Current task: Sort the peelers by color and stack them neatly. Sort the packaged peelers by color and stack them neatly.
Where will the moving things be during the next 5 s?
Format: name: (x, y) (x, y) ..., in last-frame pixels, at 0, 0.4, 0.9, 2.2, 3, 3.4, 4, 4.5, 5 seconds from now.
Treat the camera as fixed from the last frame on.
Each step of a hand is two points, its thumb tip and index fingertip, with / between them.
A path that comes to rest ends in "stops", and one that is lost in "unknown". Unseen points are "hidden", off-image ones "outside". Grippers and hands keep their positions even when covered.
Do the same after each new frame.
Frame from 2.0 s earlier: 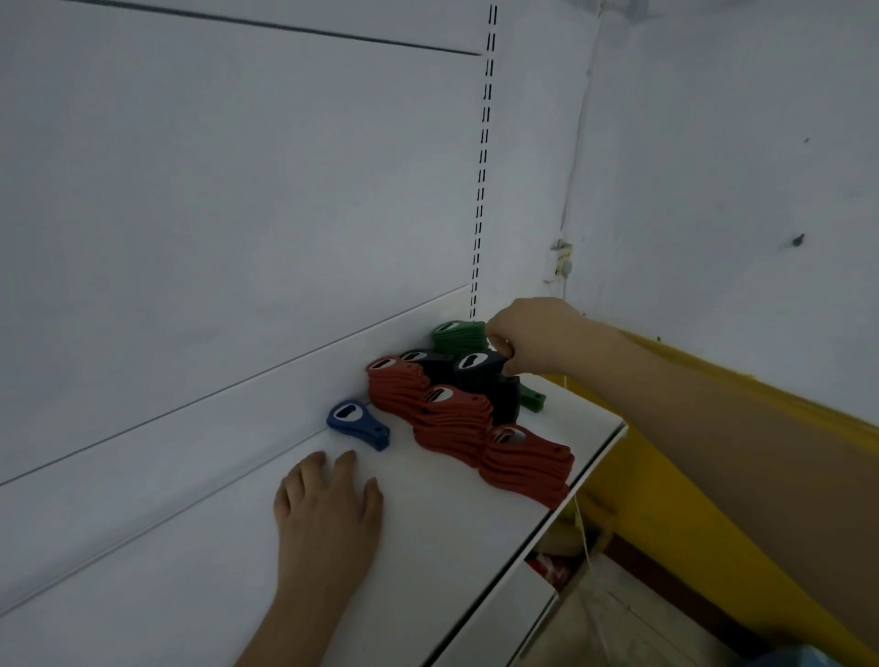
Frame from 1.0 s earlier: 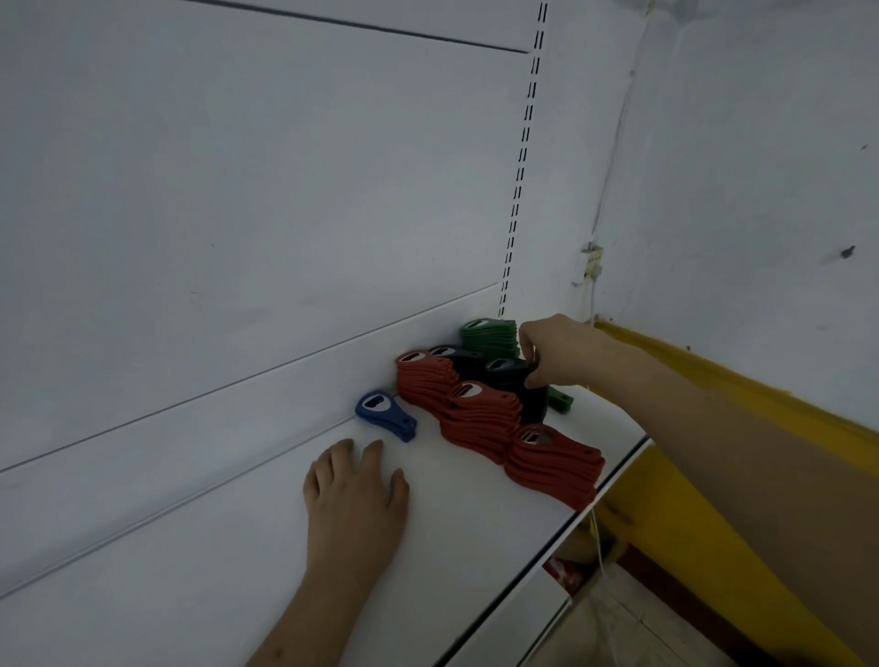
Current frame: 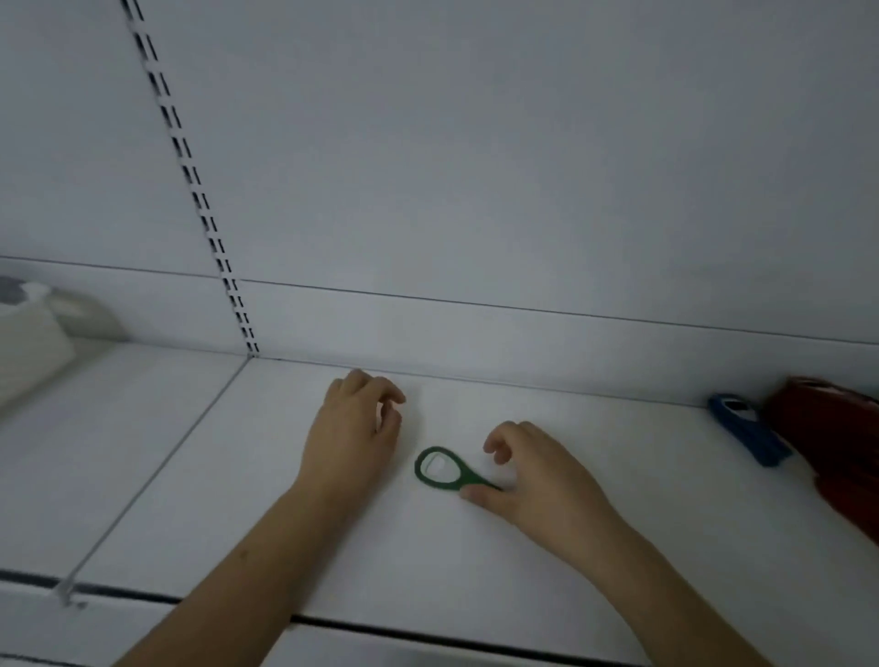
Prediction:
green bottle opener: (457, 473) (494, 484) outside outside hidden hidden hidden hidden hidden
left hand: (388, 408)/(402, 405) (402, 416)/(408, 393) (710, 480)/(697, 444) (719, 472)/(686, 435) (663, 421)/(666, 401) (37, 407)/(72, 372) outside outside outside
right hand: (460, 485)/(484, 453) (494, 504)/(513, 484) outside outside outside outside/(17, 107) outside outside outside

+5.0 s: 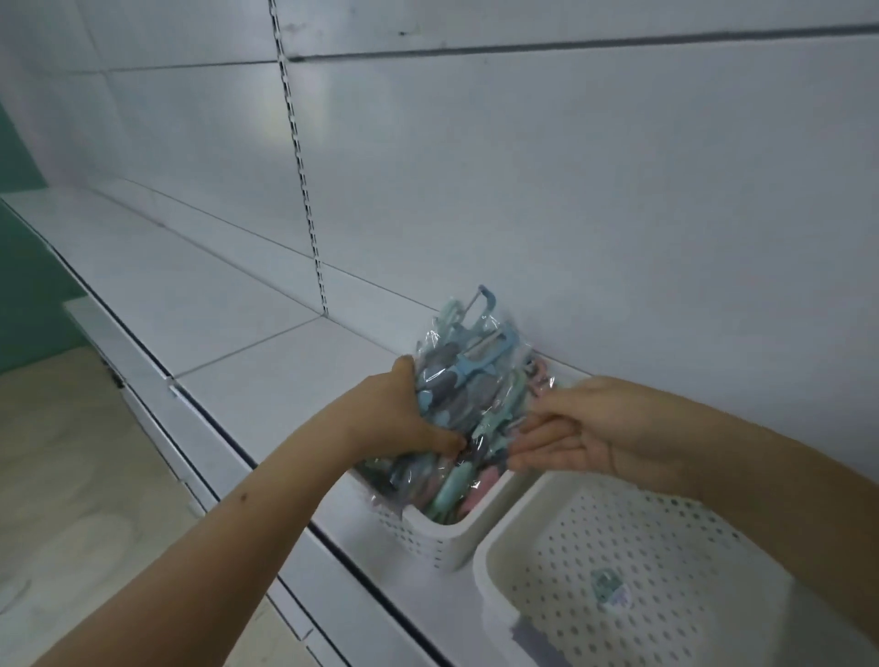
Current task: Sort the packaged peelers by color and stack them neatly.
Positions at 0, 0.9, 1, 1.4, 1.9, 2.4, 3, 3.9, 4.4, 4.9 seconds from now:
bundle of mixed-color packaged peelers: (464, 392) (439, 351) (440, 327) (455, 326) (465, 405) (459, 390) (490, 338) outside outside outside
pink packaged peeler: hidden hidden hidden hidden hidden hidden hidden (668, 644) (668, 644) (621, 620)
left hand: (464, 444)/(418, 369) (448, 397)/(432, 332) (452, 376)/(433, 311) (474, 376)/(447, 311) (470, 433)/(454, 401) (450, 420)/(458, 399) (476, 410)/(479, 342) outside outside (510, 560)/(543, 542)
right hand: (522, 411)/(519, 429) (419, 366)/(423, 379) (421, 342)/(424, 365) (435, 339)/(441, 367) (477, 425)/(465, 430) (416, 378)/(429, 404) (449, 345)/(505, 351) outside outside (633, 610)/(603, 559)

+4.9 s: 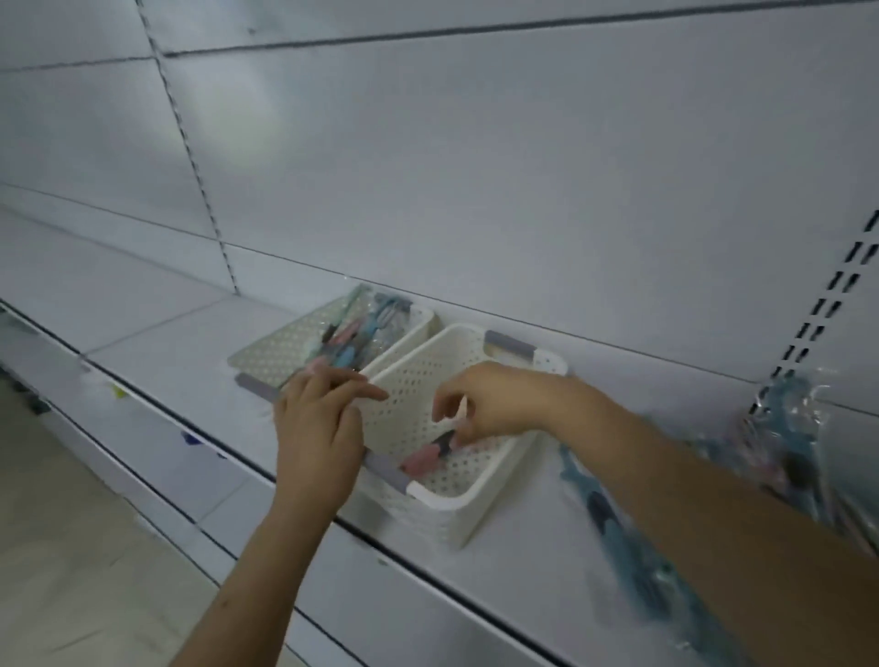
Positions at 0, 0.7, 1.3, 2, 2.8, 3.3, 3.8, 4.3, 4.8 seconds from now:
pink packaged peeler: (439, 448) (596, 337) (728, 476) (774, 432) (819, 491) hidden hidden hidden hidden
bunch of pink packaged peelers: hidden hidden hidden hidden outside (877, 597) (864, 546) outside outside
blue packaged peeler: hidden hidden (790, 440) (790, 440) outside outside outside outside hidden
left hand: (346, 408)/(381, 404) (373, 374)/(394, 356) (769, 537)/(693, 470) (760, 465)/(740, 448) (866, 582)/(797, 514) outside/(780, 519) (862, 634)/(815, 561) outside outside
right hand: (450, 443)/(435, 418) (600, 344)/(584, 331) (805, 513)/(766, 453) (865, 546)/outside outside outside outside outside outside

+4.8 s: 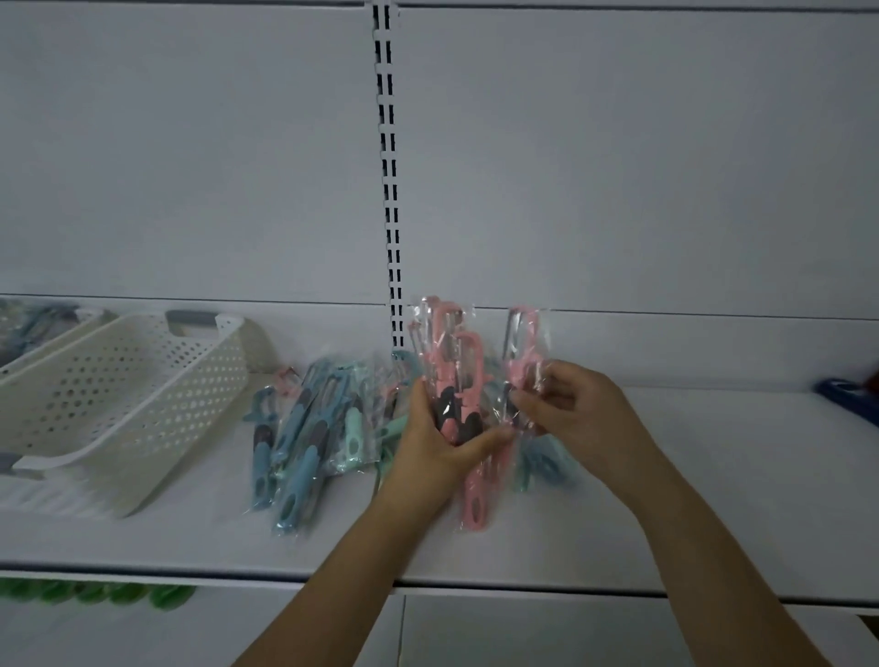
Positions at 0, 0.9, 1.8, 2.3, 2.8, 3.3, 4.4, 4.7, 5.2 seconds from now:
bunch of pink packaged peelers: (455, 399) (262, 395) (348, 392) (197, 396) (213, 407) (241, 399) (243, 403) (242, 402) (232, 348)
pink packaged peeler: hidden (373, 411) (372, 376) hidden hidden hidden hidden hidden hidden
pink packaged peeler: (287, 381) (287, 381) (287, 381) hidden hidden hidden (329, 400) (330, 384) (332, 293)
left hand: (513, 435)/(469, 385) (302, 382)/(292, 370) (400, 397)/(370, 375) (251, 411)/(208, 375) (254, 415)/(237, 392) (277, 394)/(263, 380) (278, 404)/(263, 383) (277, 405)/(265, 383) (276, 374)/(251, 344)
right hand: (509, 395)/(516, 395) (385, 383)/(414, 403) (378, 338)/(381, 334) (278, 433)/(260, 427) (284, 416)/(287, 413) (362, 393)/(358, 387) (309, 421)/(325, 399) (315, 393)/(345, 393) (322, 280)/(322, 298)

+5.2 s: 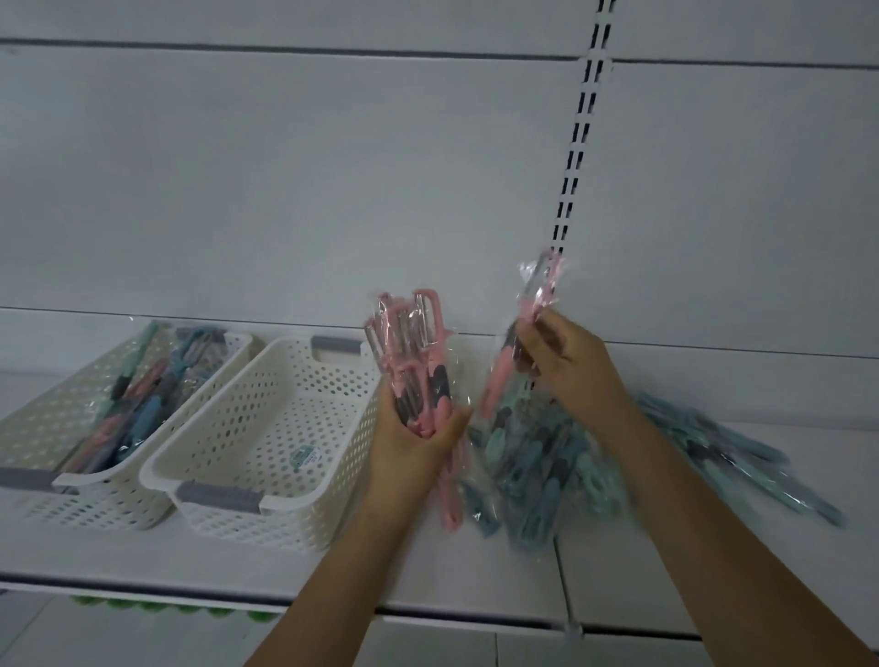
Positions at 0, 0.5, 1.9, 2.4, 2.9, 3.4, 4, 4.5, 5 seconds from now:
bunch of pink packaged peelers: (419, 385) (445, 402) outside outside outside outside outside stops
bunch of blue packaged peelers: hidden hidden hidden hidden hidden hidden hidden (727, 437) (804, 405)
left hand: (469, 413)/(432, 380) (467, 469)/(449, 415) outside outside/(865, 488) outside outside outside (715, 493)/(661, 466) (677, 496)/(654, 459)
right hand: (519, 323)/(513, 339) (409, 458)/(433, 423) outside outside outside outside outside (736, 467)/(735, 439) (799, 433)/(804, 428)

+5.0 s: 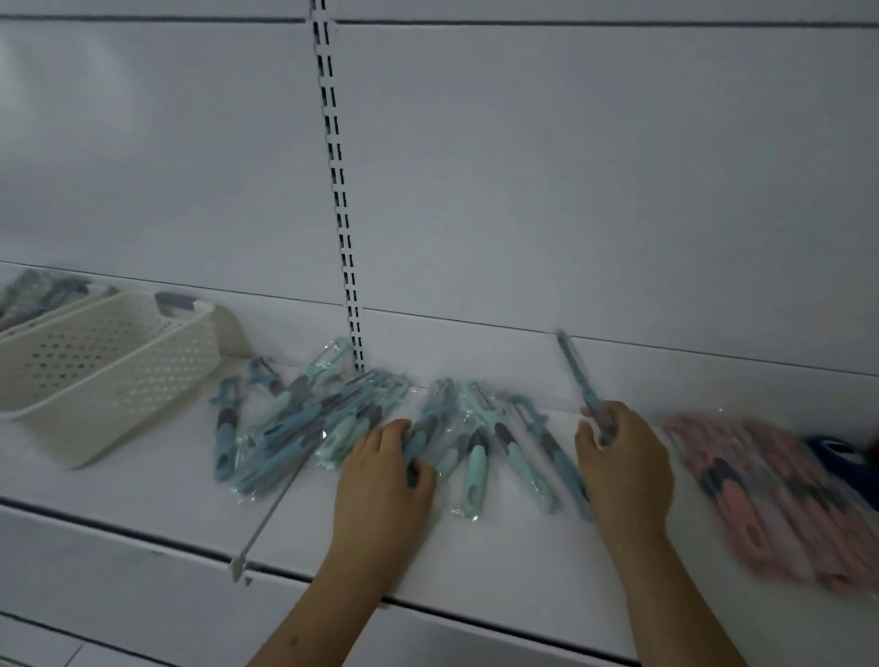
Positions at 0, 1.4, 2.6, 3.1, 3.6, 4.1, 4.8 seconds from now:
bunch of blue packaged peelers: (588, 392) (483, 372) (457, 366) (370, 370) (400, 330) (364, 399) (261, 404)
blue packaged peeler: (423, 437) (454, 366) hidden hidden hidden hidden hidden
blue packaged peeler: (302, 440) (302, 440) (291, 340) (344, 403) hidden hidden hidden
blue packaged peeler: (227, 426) (227, 426) (227, 426) (227, 426) (256, 426) (227, 408) hidden
left hand: (420, 465)/(412, 429) (449, 390)/(468, 411) (286, 375)/(291, 394) (349, 420)/(352, 398) (285, 414)/(255, 388) (263, 409)/(228, 440) (275, 416)/(268, 382)
right hand: (575, 420)/(585, 416) (446, 378)/(454, 369) (416, 397)/(427, 384) (320, 384)/(356, 364) (353, 354)/(372, 332) (327, 393)/(332, 398) (253, 379)/(233, 386)

